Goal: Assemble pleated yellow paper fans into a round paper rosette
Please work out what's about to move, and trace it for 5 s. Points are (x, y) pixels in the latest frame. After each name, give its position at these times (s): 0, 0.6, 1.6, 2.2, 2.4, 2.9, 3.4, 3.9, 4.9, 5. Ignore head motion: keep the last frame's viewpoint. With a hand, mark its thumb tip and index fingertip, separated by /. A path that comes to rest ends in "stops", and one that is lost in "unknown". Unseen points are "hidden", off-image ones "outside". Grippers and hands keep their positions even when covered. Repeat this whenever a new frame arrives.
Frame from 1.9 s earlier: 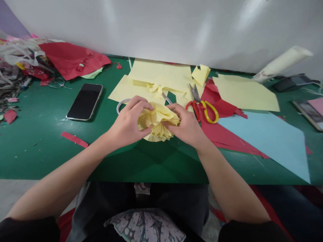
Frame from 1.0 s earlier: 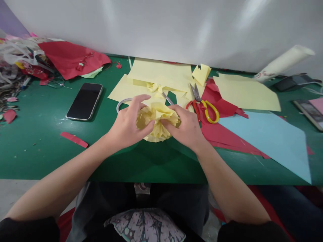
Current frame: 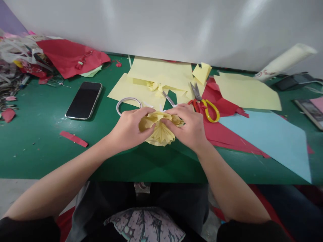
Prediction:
pleated yellow paper rosette: (159, 128) (160, 126) (159, 136) (159, 137) (158, 138) (156, 114) (156, 128) (153, 118) (164, 118) (164, 116)
left hand: (153, 124)/(155, 114) (151, 118)/(156, 119) (153, 122)/(160, 121) (158, 128)/(163, 126) (155, 123)/(159, 125) (137, 104)/(142, 101) (133, 116)/(148, 105) (130, 107)/(144, 101) (147, 116)/(150, 111) (148, 116)/(151, 111)
right hand: (161, 119)/(162, 116) (166, 114)/(167, 113) (163, 125)/(164, 126) (158, 123)/(164, 120) (156, 125)/(162, 118) (169, 110)/(179, 106) (171, 109)/(172, 111) (169, 112)/(170, 109) (188, 120)/(187, 85) (180, 131)/(185, 86)

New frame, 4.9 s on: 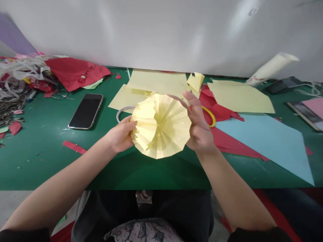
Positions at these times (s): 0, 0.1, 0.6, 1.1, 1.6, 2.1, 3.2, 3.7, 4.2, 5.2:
pleated yellow paper rosette: (160, 126) (160, 124) (161, 132) (158, 131) (156, 131) (149, 129) (147, 130) (151, 131) (152, 133) (154, 133)
left hand: (145, 124)/(148, 119) (146, 124)/(149, 119) (155, 132)/(154, 122) (142, 120)/(145, 111) (151, 125)/(142, 117) (143, 116)/(141, 116) (143, 125)/(143, 113) (153, 146)/(152, 119) (152, 134)/(155, 125) (154, 136)/(156, 126)
right hand: (181, 127)/(179, 96) (175, 137)/(177, 96) (156, 147)/(171, 108) (157, 138)/(168, 112) (152, 146)/(159, 130) (153, 146)/(152, 149) (154, 141)/(154, 146) (155, 140)/(158, 141) (154, 146)/(161, 145) (158, 141)/(161, 139)

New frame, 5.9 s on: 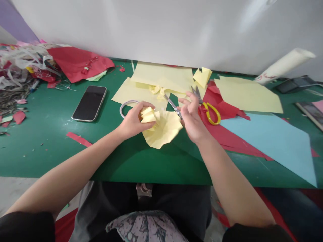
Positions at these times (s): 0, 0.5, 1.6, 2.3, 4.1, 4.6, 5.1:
pleated yellow paper rosette: (160, 126) (164, 127) (155, 117) (153, 121) (161, 125) (164, 127) (164, 126)
left hand: (153, 123)/(154, 110) (157, 131)/(160, 105) (162, 125)/(150, 106) (164, 127)/(158, 113) (168, 134)/(163, 122) (171, 139)/(164, 121) (159, 129)/(159, 128)
right hand: (179, 107)/(184, 92) (171, 120)/(172, 109) (165, 116)/(166, 107) (162, 119)/(162, 112) (163, 113)/(156, 114) (172, 111)/(161, 110) (166, 112)/(158, 111)

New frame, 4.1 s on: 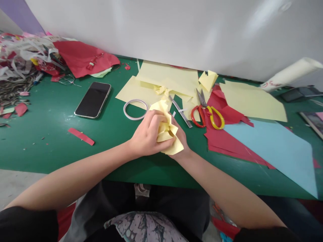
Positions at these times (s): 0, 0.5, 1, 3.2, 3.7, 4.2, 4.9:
pleated yellow paper rosette: (166, 127) (169, 129) (169, 128) (162, 128) (165, 129) (162, 124) (162, 116)
left hand: (172, 137)/(168, 124) (176, 142)/(170, 123) (164, 131)/(164, 130) (169, 135)/(170, 138) (170, 135)/(163, 108) (168, 126)/(161, 109) (162, 130)/(154, 99)
right hand: (169, 115)/(162, 115) (178, 113)/(167, 111) (171, 114)/(164, 112) unknown

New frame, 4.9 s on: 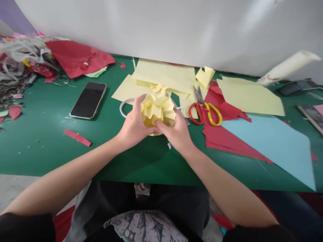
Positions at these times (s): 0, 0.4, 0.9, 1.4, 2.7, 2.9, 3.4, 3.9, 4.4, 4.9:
left hand: (159, 128)/(150, 97) (154, 119)/(156, 107) (151, 120)/(151, 116) (151, 122)/(152, 118) (142, 116)/(150, 104) (144, 115)/(150, 105) (157, 117)/(154, 108) (154, 108)/(144, 126) (152, 110)/(147, 127) (145, 103)/(153, 111)
right hand: (155, 119)/(162, 106) (163, 121)/(164, 107) (161, 121)/(168, 103) (162, 120)/(156, 116) (157, 135)/(168, 126) (171, 135)/(198, 108) (161, 123)/(173, 102) (172, 120)/(169, 110) (163, 122)/(161, 124) (168, 118)/(168, 118)

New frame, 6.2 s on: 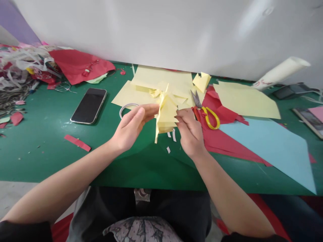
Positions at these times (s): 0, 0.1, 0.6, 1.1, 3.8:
pleated yellow paper rosette: (166, 114) (165, 115) (152, 120) (148, 125) (152, 134)
left hand: (146, 108)/(159, 107) (152, 115)/(159, 108) (154, 118)/(153, 118) (146, 113)/(153, 118) unknown
right hand: (176, 117)/(169, 120) (174, 118)/(167, 119) (166, 128)/(159, 129) (156, 131)/(153, 137) (142, 151)/(142, 140)

